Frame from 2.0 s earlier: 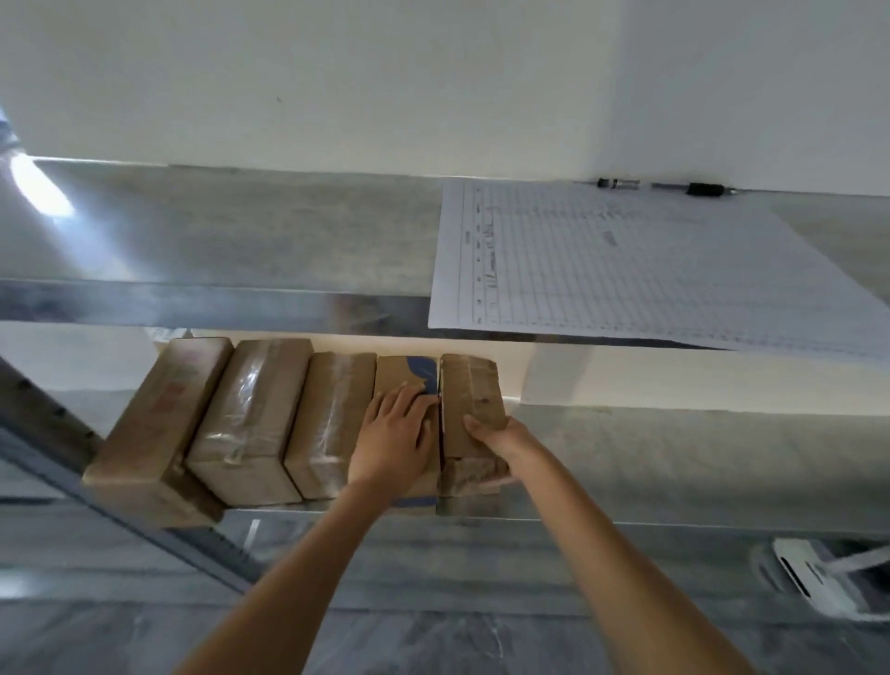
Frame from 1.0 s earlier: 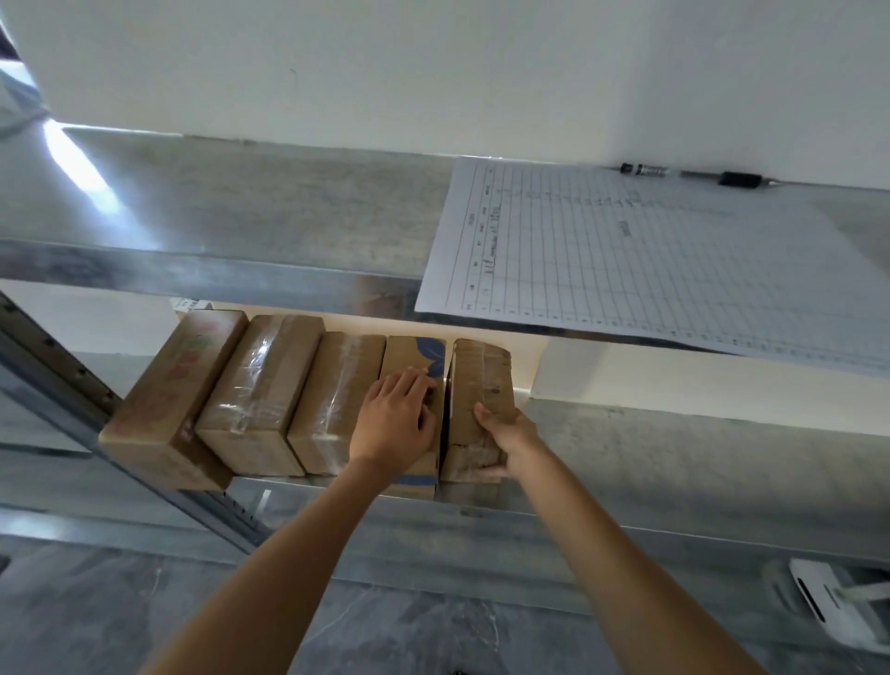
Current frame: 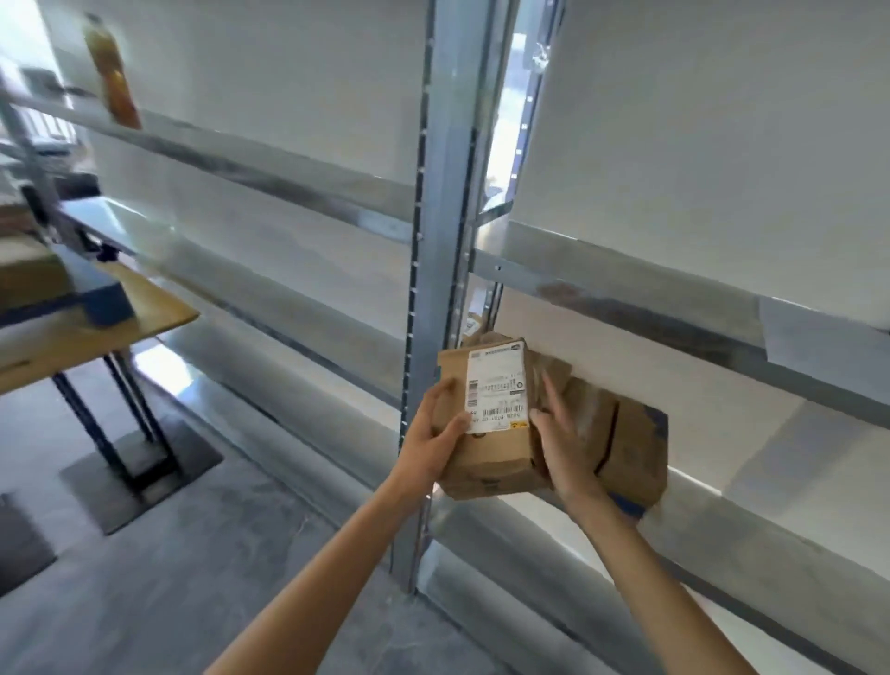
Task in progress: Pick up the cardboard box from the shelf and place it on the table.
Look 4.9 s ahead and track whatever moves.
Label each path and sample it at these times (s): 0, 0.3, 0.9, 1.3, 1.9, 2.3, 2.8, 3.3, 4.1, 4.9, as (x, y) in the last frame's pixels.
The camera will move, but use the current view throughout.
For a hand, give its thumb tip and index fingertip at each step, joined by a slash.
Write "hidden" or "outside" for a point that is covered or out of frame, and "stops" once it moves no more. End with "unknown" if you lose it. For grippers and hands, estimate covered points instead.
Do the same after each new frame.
small brown cardboard box with white label: (491, 420) (261, 417) outside outside outside outside outside outside outside hidden
left hand: (469, 412)/(458, 380) (266, 411)/(256, 368) outside outside outside outside outside outside outside outside
right hand: (522, 402)/(535, 362) (322, 405)/(304, 359) outside outside outside outside outside outside outside outside

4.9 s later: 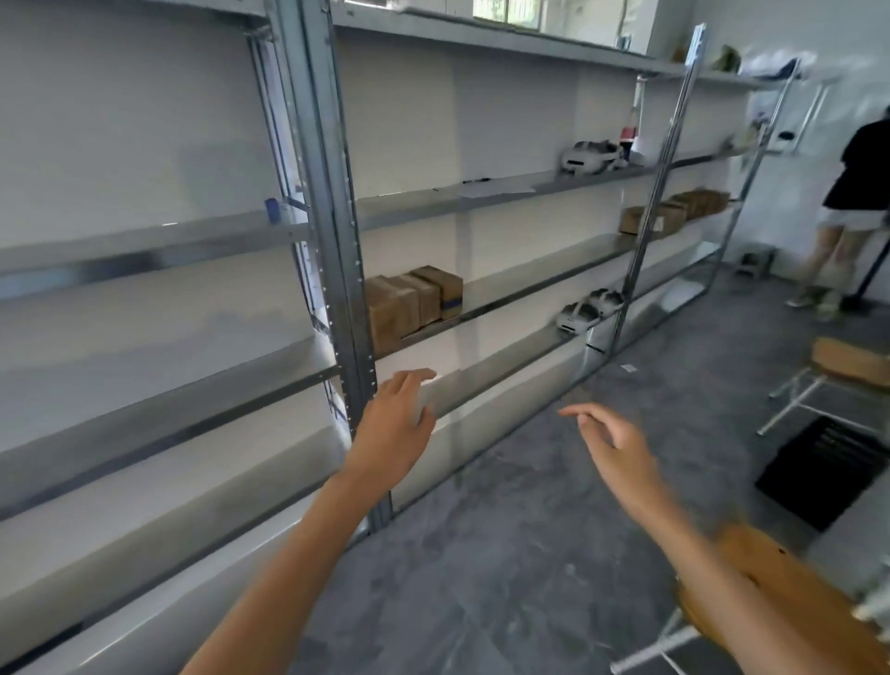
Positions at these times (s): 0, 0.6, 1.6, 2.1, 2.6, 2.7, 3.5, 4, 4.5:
cardboard box with blue tape: (439, 291) (439, 291) (439, 291) (439, 288) (448, 267) (452, 260) (453, 272) (426, 313) (379, 392)
left hand: (427, 407)/(432, 374) (441, 305)/(435, 287) (441, 263)/(430, 256) (427, 267)/(413, 254) (436, 261)/(436, 253) (442, 255)/(440, 247) (458, 274)/(439, 266) (430, 316)/(414, 305) (378, 399)/(357, 389)
right hand: (578, 418)/(559, 416) (528, 314)/(515, 312) (481, 255)/(474, 256) (433, 281)/(437, 265) (452, 251)/(451, 248) (461, 242)/(458, 240) (465, 259)/(447, 248) (438, 299)/(409, 290) (378, 375)/(352, 363)

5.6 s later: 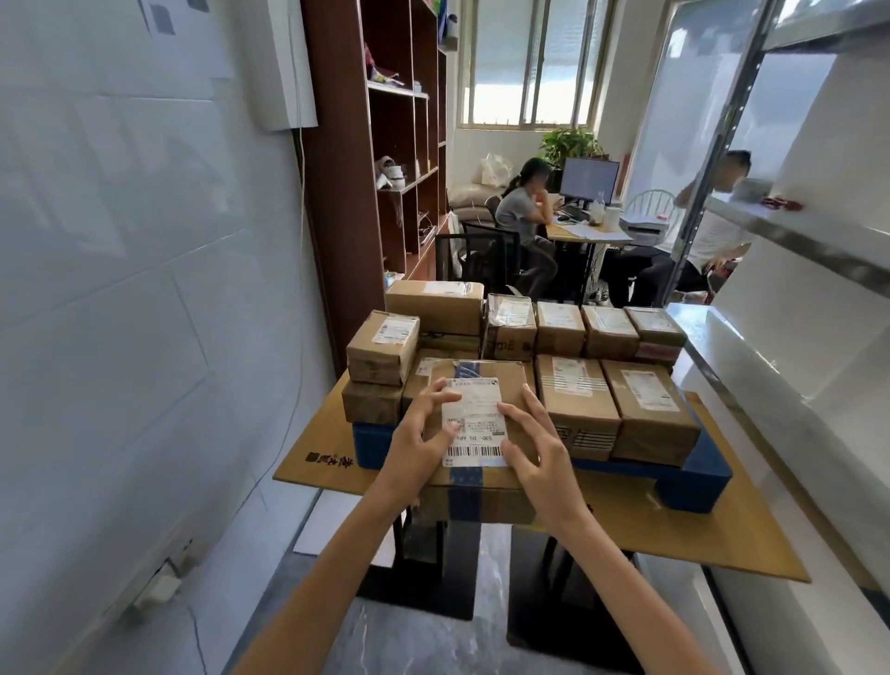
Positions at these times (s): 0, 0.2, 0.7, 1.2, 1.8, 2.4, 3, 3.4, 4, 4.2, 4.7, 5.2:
cardboard box with blue tape: (473, 438) (458, 394) (446, 359) stops
left hand: (456, 421)/(460, 394) (440, 374)/(447, 352) (435, 341)/(445, 334) (441, 348)/(448, 330) (444, 325)/(451, 309) (598, 381)/(635, 364) unknown
right hand: (498, 441)/(498, 405) (474, 391)/(477, 363) (460, 353)/(460, 335) (457, 353)/(458, 333) (466, 340)/(475, 317) (632, 474)/(676, 470) unknown

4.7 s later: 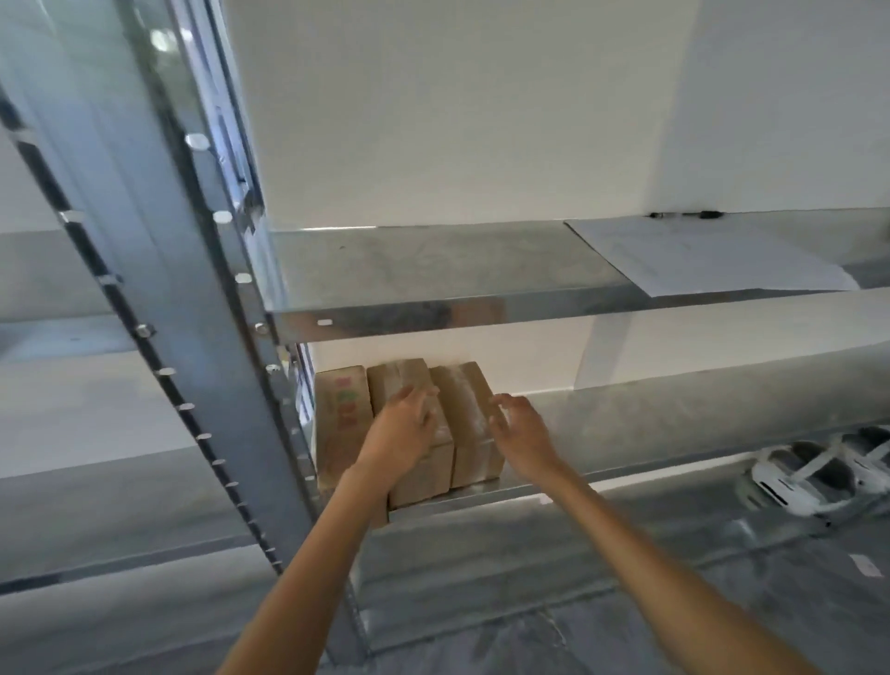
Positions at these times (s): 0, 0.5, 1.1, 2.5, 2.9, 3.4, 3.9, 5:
taped cardboard box with blue-cornered label: (467, 422) (478, 409) (483, 384) hidden hidden hidden hidden hidden
left hand: (432, 407)/(438, 386) (437, 398)/(437, 398) (496, 380)/(465, 354) unknown
right hand: (491, 412)/(487, 401) (460, 410)/(498, 383) (501, 373)/(502, 353) unknown

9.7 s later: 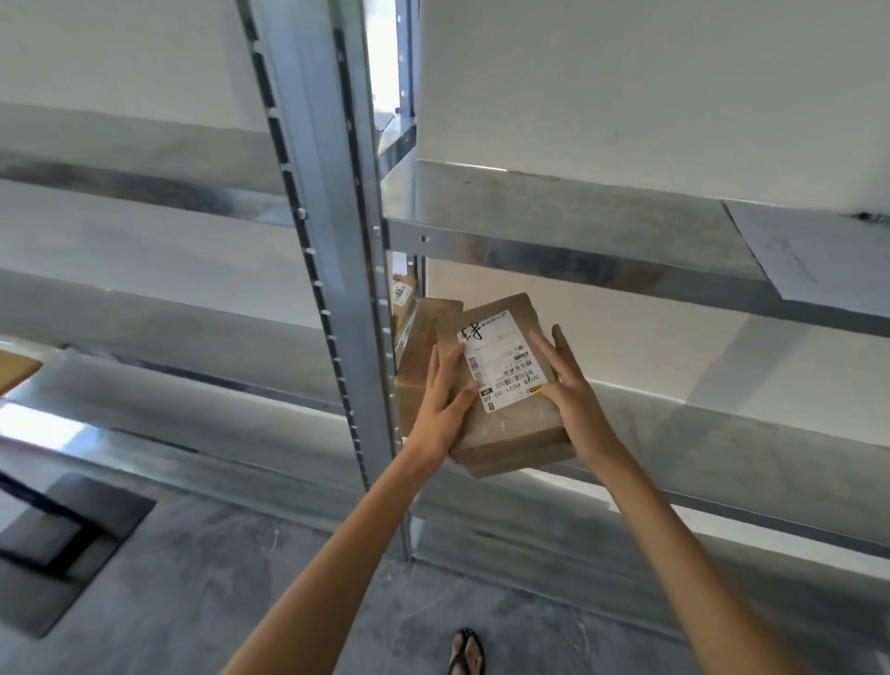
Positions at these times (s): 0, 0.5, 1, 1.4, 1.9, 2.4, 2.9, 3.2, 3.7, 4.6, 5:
clear-taped cardboard box with handwritten label: (503, 385) (447, 483) (62, 537) outside outside outside outside outside outside outside outside
left hand: (485, 381)/(470, 341) (405, 493)/(398, 441) outside outside outside outside outside outside outside outside outside
right hand: (537, 380)/(530, 330) (467, 503)/(449, 449) (70, 517)/(10, 493) outside outside outside outside outside outside outside outside

